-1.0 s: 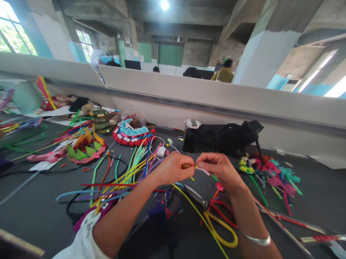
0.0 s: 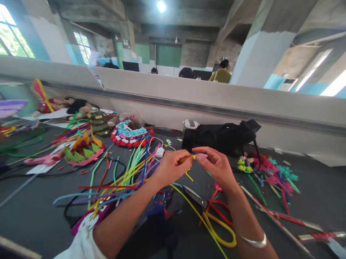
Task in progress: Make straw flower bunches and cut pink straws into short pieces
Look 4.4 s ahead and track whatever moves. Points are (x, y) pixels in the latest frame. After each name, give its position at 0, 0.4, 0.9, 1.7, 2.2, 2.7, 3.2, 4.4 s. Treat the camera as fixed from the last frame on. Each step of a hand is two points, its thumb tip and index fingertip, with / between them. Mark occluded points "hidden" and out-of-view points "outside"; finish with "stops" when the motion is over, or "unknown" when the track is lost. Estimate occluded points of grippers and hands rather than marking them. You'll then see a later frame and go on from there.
red straw flower bunch with yellow stem: (183, 160) (183, 164) (174, 181) (173, 180) (178, 157) (171, 158) (181, 161) (168, 154)
left hand: (190, 160)/(190, 166) (191, 163)/(190, 168) (189, 162)/(187, 168) (194, 160)/(190, 168) (192, 155)/(191, 159) (193, 161)/(196, 158) (196, 160)/(193, 166) (196, 166)/(203, 163)
right hand: (196, 158)/(193, 153) (195, 163)/(192, 161) (192, 162)/(190, 164) (196, 161)/(195, 165) (195, 158)/(193, 157) (199, 156)/(196, 157) (198, 159)/(198, 161) (217, 198)/(210, 187)

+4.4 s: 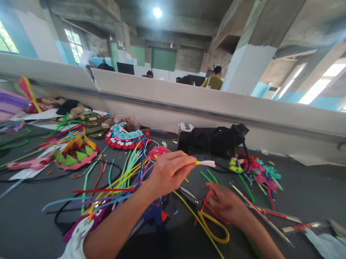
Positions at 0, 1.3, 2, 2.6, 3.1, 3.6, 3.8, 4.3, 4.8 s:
red straw flower bunch with yellow stem: (168, 155) (109, 217) (111, 235) (119, 229) (124, 230) (125, 230) (125, 228) (129, 229) (129, 223)
scissors with yellow and red handles: (203, 209) hidden outside outside outside outside outside outside outside
left hand: (193, 166)/(199, 163) (169, 236)/(180, 238) (171, 252)/(186, 250) outside outside outside outside outside outside

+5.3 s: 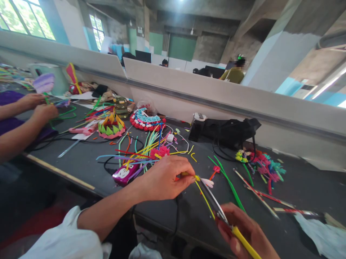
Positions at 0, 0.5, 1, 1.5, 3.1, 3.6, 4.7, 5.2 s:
red straw flower bunch with yellow stem: (165, 156) (165, 157) (165, 156) (165, 156) (174, 169) stops

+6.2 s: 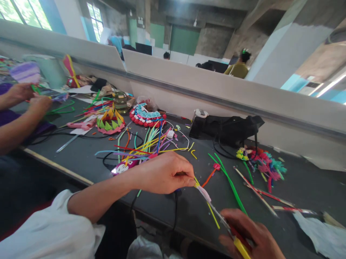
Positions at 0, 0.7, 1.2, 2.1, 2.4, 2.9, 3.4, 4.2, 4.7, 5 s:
red straw flower bunch with yellow stem: (181, 174) (182, 178) (181, 179) (180, 179) (176, 176) (171, 183) (165, 189) (176, 199) (184, 193) (186, 182)
scissors with yellow and red handles: (231, 233) (235, 222) (237, 225) (237, 233) (241, 229) (229, 220) (213, 223) (209, 212) (221, 202) (225, 198)
left hand: (195, 183)/(191, 188) (193, 191)/(187, 194) (196, 196)/(188, 198) (193, 187)/(187, 192) (191, 180)/(191, 184) (191, 183)/(187, 187) (190, 171)/(190, 173) (204, 191)/(200, 193) (211, 178)/(206, 180) (193, 147)/(193, 150)
right hand: (221, 237)/(218, 222) (246, 232)/(229, 212) (251, 234)/(230, 215) (236, 234)/(227, 220) (231, 234)/(230, 218) (218, 223)/(216, 216) (206, 230)/(206, 214) (204, 220)/(201, 203) unknown

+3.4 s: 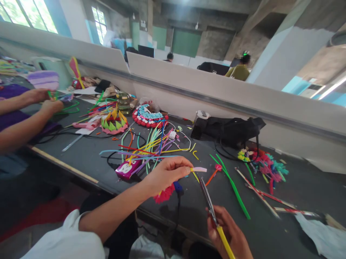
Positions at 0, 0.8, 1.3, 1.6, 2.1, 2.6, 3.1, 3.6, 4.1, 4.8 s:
red straw flower bunch with yellow stem: (170, 187) (181, 196) (188, 191) (190, 181) (202, 205) (212, 247) outside (226, 221) (218, 178) (206, 160)
scissors with yellow and red handles: (216, 222) (211, 210) (223, 201) (227, 198) (231, 201) stops
left hand: (194, 170)/(193, 172) (207, 189)/(204, 191) (214, 177)/(209, 179) (197, 147)/(196, 150) (209, 166)/(208, 173) (217, 206)/(216, 205) outside/(200, 233) (201, 246)/(196, 247) (207, 193)/(203, 193) (211, 163)/(210, 163)
right hand: (208, 227)/(209, 212) (207, 217)/(204, 202) unknown

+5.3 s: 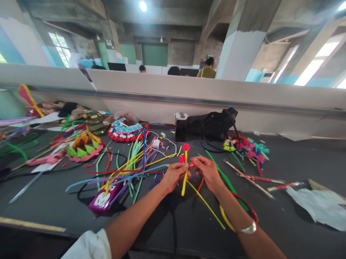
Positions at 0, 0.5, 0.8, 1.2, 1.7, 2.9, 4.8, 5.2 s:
red straw flower bunch with yellow stem: (186, 168) (191, 170) (192, 169) (192, 168) (181, 160) (186, 165) (242, 148) (242, 148)
left hand: (190, 165)/(191, 170) (192, 168)/(191, 176) (190, 167)/(188, 174) (191, 168)/(189, 175) (182, 161)/(182, 163) (183, 165)/(181, 163) (183, 165)/(186, 165) (185, 168)/(187, 167)
right hand: (193, 159)/(191, 161) (194, 161)/(192, 162) (194, 162)/(193, 162) (197, 160)/(195, 158) (191, 164)/(188, 164) (187, 168)/(188, 172) (248, 158)/(247, 161) (238, 165)/(237, 164)

